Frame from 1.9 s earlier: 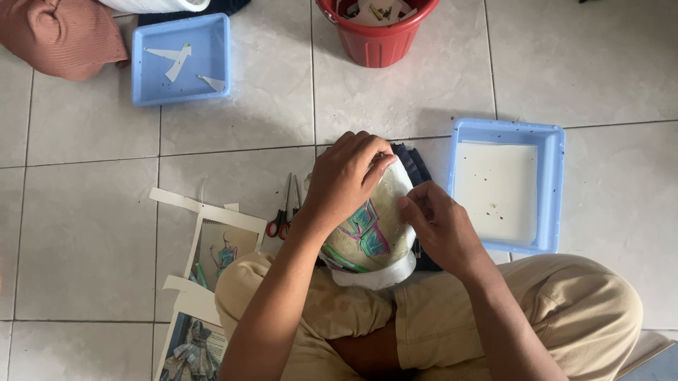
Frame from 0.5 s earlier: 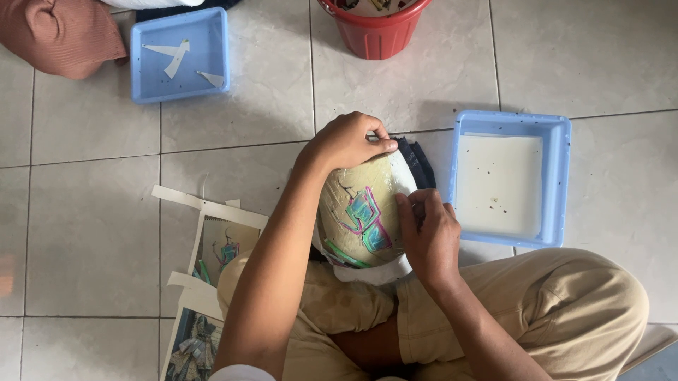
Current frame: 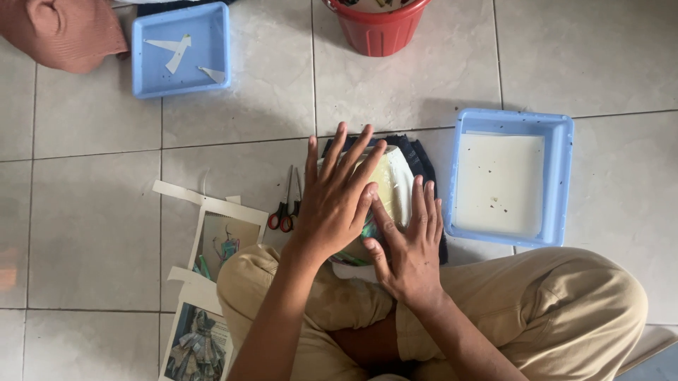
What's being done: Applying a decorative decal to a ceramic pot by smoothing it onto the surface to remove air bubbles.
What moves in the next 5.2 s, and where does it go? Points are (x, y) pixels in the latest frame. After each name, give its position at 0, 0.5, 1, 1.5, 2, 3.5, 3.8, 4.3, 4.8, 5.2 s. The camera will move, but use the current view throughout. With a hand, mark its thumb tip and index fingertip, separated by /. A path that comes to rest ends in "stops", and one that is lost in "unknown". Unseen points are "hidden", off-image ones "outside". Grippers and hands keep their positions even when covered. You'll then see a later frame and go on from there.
left hand: (373, 183)/(386, 142) (376, 182)/(370, 134) (368, 184)/(363, 137) (361, 184)/(354, 136) (344, 205)/(281, 159) (307, 169)/(306, 143) (299, 170)/(304, 142) (326, 175)/(313, 144) stops
right hand: (365, 238)/(373, 196) (383, 245)/(390, 202) (385, 264)/(399, 216) (390, 219)/(402, 171) (388, 215)/(379, 174) (342, 172)/(351, 134) (340, 167)/(349, 134) (330, 169)/(345, 137) (339, 173)/(347, 134) (354, 149)/(356, 134)

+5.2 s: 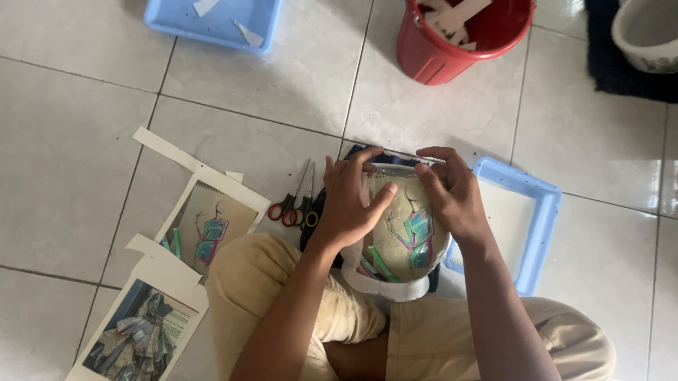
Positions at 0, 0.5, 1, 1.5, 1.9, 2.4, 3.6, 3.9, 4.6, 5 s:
white ceramic pot with eyeglasses decal: (395, 231) (393, 234) (400, 234) (401, 237) (410, 238) (409, 236) (383, 254) (388, 257) (392, 252) (393, 251)
left hand: (394, 189)/(380, 150) (380, 175)/(380, 158) (375, 178)/(378, 164) (363, 184)/(362, 153) (435, 183)/(430, 160) (450, 177)/(446, 177) (361, 286)/(350, 270) (379, 295)/(356, 273) (374, 296)/(361, 274) (374, 297)/(363, 282)
right hand: (423, 169)/(421, 153) (439, 170)/(428, 190) (455, 179)/(424, 180) (473, 176)/(427, 168) (454, 177)/(429, 175) (470, 174)/(436, 163) (399, 243)/(396, 209) (411, 241)/(402, 208) stops

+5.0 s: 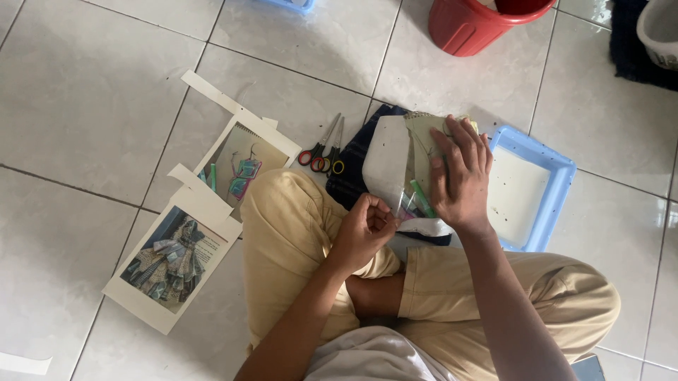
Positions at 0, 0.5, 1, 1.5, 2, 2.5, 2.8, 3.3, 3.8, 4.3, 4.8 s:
white ceramic pot with eyeglasses decal: (420, 174) (413, 174) (411, 172) (409, 169) (410, 170) (413, 172) (427, 168) (440, 166) (445, 169) (438, 172) (439, 174)
left hand: (396, 223)/(386, 211) (391, 215)/(378, 210) (390, 218)/(378, 211) (393, 219)/(380, 211) (392, 215)/(381, 209) (394, 216)/(383, 209) (397, 191)/(379, 159) (442, 140)/(441, 99) (427, 138)/(390, 93) (430, 198)/(371, 139) (436, 199)/(373, 138)
right hand: (437, 159)/(432, 131) (421, 181)/(419, 143) (412, 157)/(411, 111) (417, 155)/(419, 110) (420, 139)/(427, 106) (414, 120)/(443, 101) (501, 89)/(494, 73) (495, 126)/(478, 100) (515, 159)/(497, 137) (464, 199)/(485, 187) (463, 203)/(484, 194)

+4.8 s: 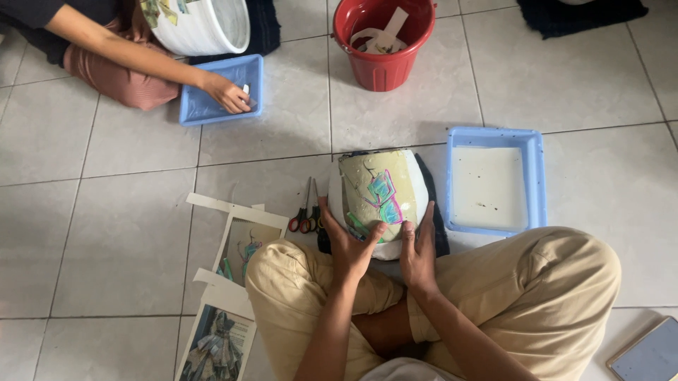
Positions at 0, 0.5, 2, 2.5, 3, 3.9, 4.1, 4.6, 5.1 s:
thin flat metal tool: hidden hidden (453, 191) (414, 217) (388, 248) (403, 217) (447, 181) (465, 176) (400, 167)
left hand: (386, 223)/(319, 194) (381, 242)/(307, 195) (318, 204)/(312, 196) (363, 236)/(368, 225) (391, 250)/(400, 244) (368, 227)/(367, 211) (335, 222)/(300, 155) (377, 227)/(316, 172) (328, 185)/(335, 170)
right hand: (408, 219)/(433, 201) (418, 220)/(429, 200) (447, 208)/(449, 208) (434, 224)/(419, 226) (421, 278)/(383, 284) (417, 239)/(414, 277) (453, 198)/(443, 239) (468, 186)/(443, 209) (409, 186)/(405, 161)

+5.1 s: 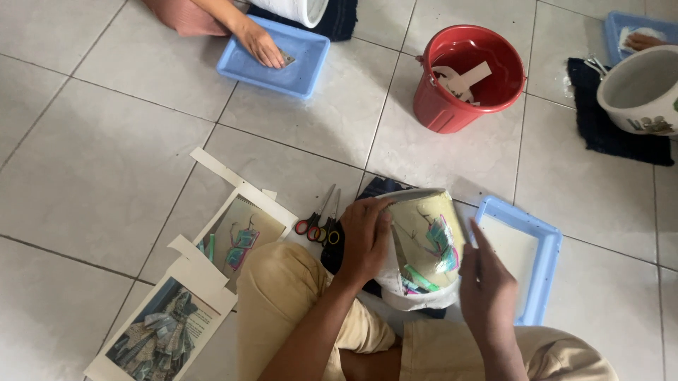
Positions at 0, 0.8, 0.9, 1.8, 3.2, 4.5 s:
white ceramic pot with eyeglasses decal: (413, 249) (421, 247) (424, 247) (414, 245) (433, 248) (430, 247)
thin flat metal tool: (466, 229) (455, 220) (459, 220) (490, 226) (452, 217) (450, 222)
left hand: (385, 216)/(394, 202) (413, 215)/(417, 203) (421, 222)/(424, 206) (403, 221)/(393, 184) (441, 226)/(439, 193) (441, 224)/(451, 200)
right hand: (469, 252)/(473, 224) (463, 239)/(461, 219) (465, 241)/(464, 222) (488, 251)/(500, 228) (459, 233)/(457, 214) (462, 250)/(455, 229)

